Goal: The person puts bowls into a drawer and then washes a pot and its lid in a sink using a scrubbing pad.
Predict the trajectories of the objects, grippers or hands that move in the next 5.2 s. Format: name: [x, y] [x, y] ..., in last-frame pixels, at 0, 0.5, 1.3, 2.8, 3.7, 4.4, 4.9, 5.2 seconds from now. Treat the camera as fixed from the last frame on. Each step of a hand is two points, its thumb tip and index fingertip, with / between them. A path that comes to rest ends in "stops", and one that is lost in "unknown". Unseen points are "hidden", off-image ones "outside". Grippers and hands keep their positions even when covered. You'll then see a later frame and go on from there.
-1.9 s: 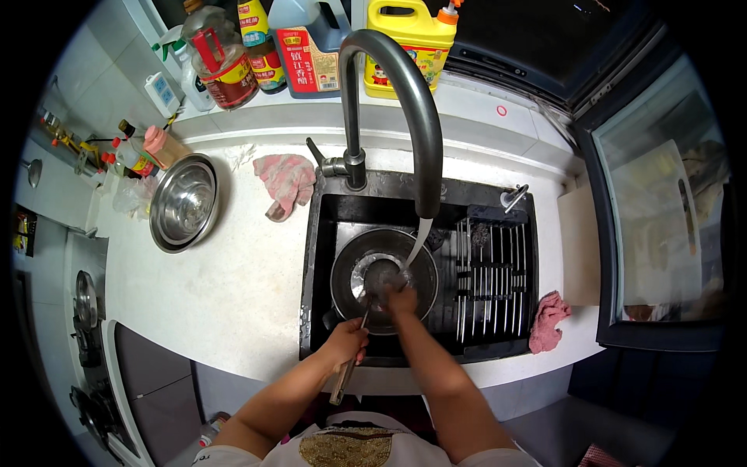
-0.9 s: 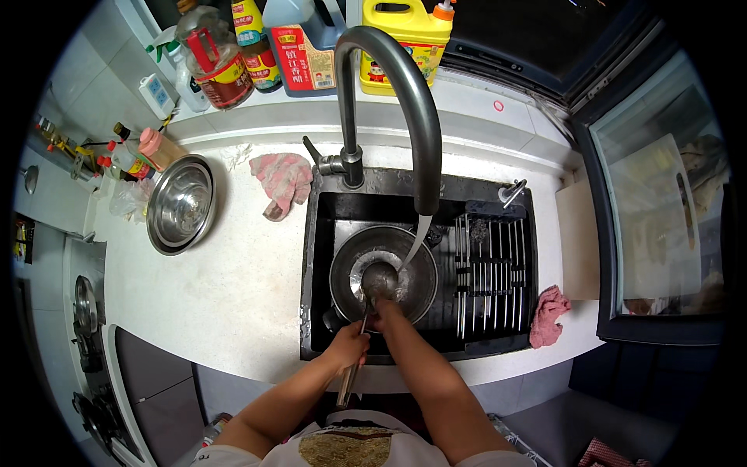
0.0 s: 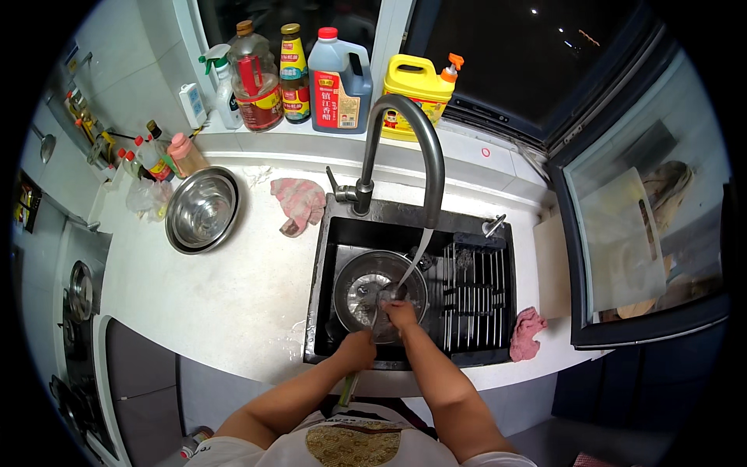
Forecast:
gray scrubbing pad: [393, 295] [408, 289] [387, 300] hidden [406, 302] [401, 288] [397, 286] [405, 296]
left hand: [370, 343]/[370, 335] [386, 353]/[380, 355] [376, 327]/[370, 340] [377, 333]/[372, 335] [372, 344]/[369, 347] [363, 353]/[364, 357] [362, 352]/[356, 344] [364, 356]/[367, 356]
right hand: [382, 303]/[387, 304] [404, 288]/[395, 299] [386, 291]/[379, 294] [370, 305]/[366, 307] [401, 302]/[405, 311] [399, 284]/[389, 285] [390, 290]/[398, 275] [403, 299]/[406, 288]

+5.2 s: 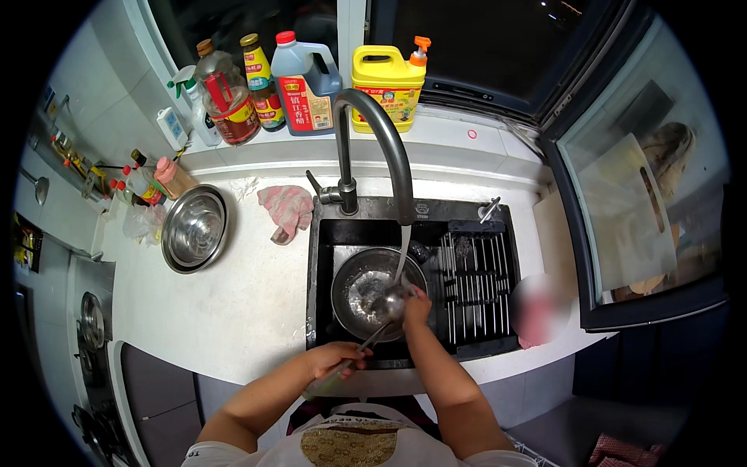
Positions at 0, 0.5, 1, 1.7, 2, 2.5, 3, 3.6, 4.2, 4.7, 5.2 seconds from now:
steel ladle with green handle: [377, 333] [370, 329] [359, 319] [379, 325] [377, 326] [366, 321] [368, 322] [389, 315] [381, 321] [356, 332] [210, 249]
gray scrubbing pad: [407, 291] [392, 304] [378, 323] [389, 291] [388, 295] [408, 288] [394, 277] [398, 302] [393, 309] [388, 292] [377, 286]
left hand: [365, 356]/[370, 356] [355, 352]/[358, 343] [360, 343]/[360, 339] [370, 360]/[371, 333] [383, 352]/[377, 338] [361, 354]/[357, 334] [368, 353]/[364, 336] [338, 220]/[318, 199] [379, 359]/[373, 332] [331, 376]/[330, 348] [206, 319]/[201, 292]
right hand: [405, 294]/[407, 283] [395, 299]/[386, 294] [381, 312]/[381, 309] [386, 291]/[382, 300] [386, 292]/[384, 301] [399, 292]/[406, 294] [393, 288]/[393, 290] [390, 301]/[386, 301] [384, 312]/[395, 307] [386, 293]/[381, 295] [376, 290]/[372, 291]

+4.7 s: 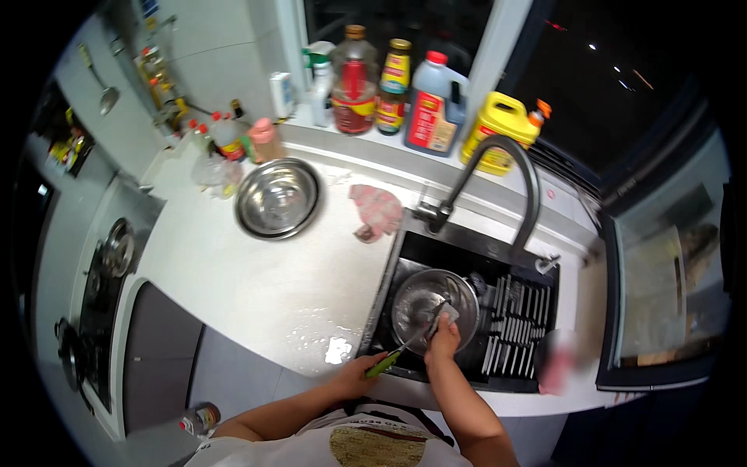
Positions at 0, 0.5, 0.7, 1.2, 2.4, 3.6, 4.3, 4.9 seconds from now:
steel ladle with green handle: [411, 342] [292, 224] [278, 228] stops
gray scrubbing pad: [447, 313] [440, 305] [437, 317] [437, 325] [417, 342] hidden [411, 336] [467, 302]
left hand: [377, 377]/[385, 350] [269, 291]/[275, 263] [255, 268]/[260, 250] [380, 334]/[369, 317] [402, 342]/[388, 324] [403, 343]/[394, 324] [410, 343]/[401, 323] [404, 343]/[394, 325]
right hand: [445, 313]/[439, 314] [438, 308]/[433, 309] [436, 318]/[431, 322] [432, 328]/[434, 324] [415, 335]/[416, 329] [410, 326]/[406, 320] [411, 331]/[413, 335] [461, 333]/[459, 322]

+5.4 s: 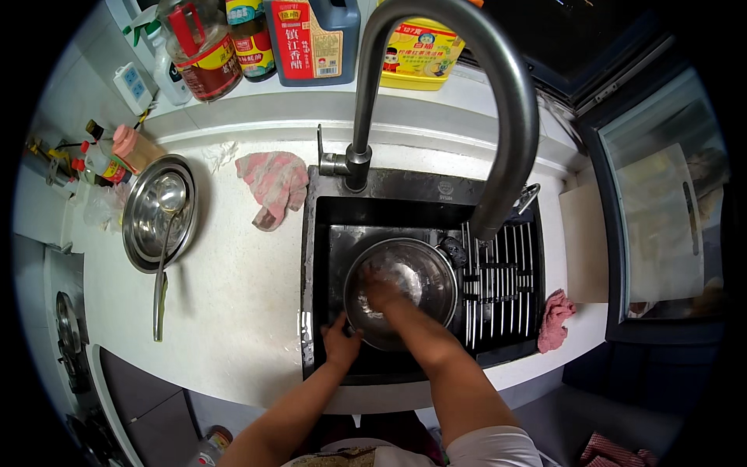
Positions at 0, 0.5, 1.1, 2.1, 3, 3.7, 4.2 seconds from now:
right hand: [374, 293]/[368, 272] [369, 322]/[364, 307] [365, 320]/[362, 322] [359, 294]/[356, 287] [440, 307]/[439, 296] [442, 323]/[441, 319] [444, 310]/[443, 302]

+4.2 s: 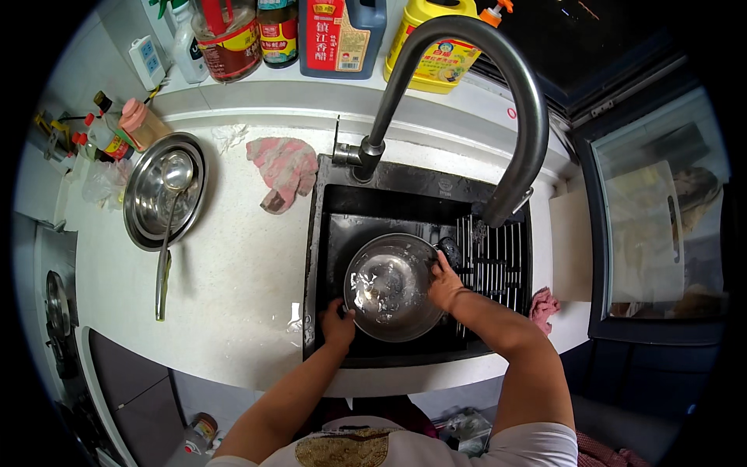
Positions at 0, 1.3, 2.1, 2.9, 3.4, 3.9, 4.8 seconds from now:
gray scrubbing pad: [435, 264] hidden [393, 255] [363, 246] [386, 247] [406, 248] hidden
right hand: [436, 301]/[435, 293] [364, 267]/[361, 255] [385, 285]/[386, 267] [364, 248]/[371, 242] [350, 280]/[352, 272] [417, 276]/[406, 261] [377, 323]/[371, 323]

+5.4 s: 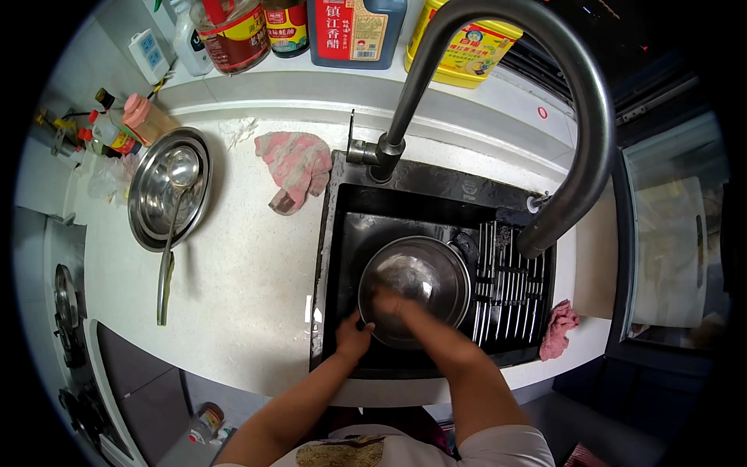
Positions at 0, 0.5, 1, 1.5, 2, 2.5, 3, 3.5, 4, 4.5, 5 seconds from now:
steel pot with two handles: [413, 292] [406, 279] [408, 281] [408, 284] [409, 287] [412, 288] [408, 289] [406, 289] [409, 290] [409, 281] [421, 323]
gray scrubbing pad: hidden [364, 317] hidden hidden hidden hidden [422, 234] hidden hidden hidden hidden
left hand: [373, 324]/[364, 309] [367, 329]/[360, 308] [364, 327]/[356, 299] [361, 323]/[354, 296] [359, 328]/[355, 304] [362, 327]/[358, 306] [362, 326]/[360, 308] [361, 323]/[360, 304] [360, 325]/[358, 302] [360, 306]/[353, 280] [349, 309]/[349, 291]
right hand: [374, 299]/[370, 294] [365, 317]/[366, 313] [418, 340]/[415, 335] [458, 310]/[459, 311] [400, 317]/[394, 314] [398, 315]/[400, 304] [418, 233]/[427, 241] [432, 326]/[430, 318] [433, 350]/[435, 323] [445, 325]/[446, 317] [458, 335]/[466, 316]

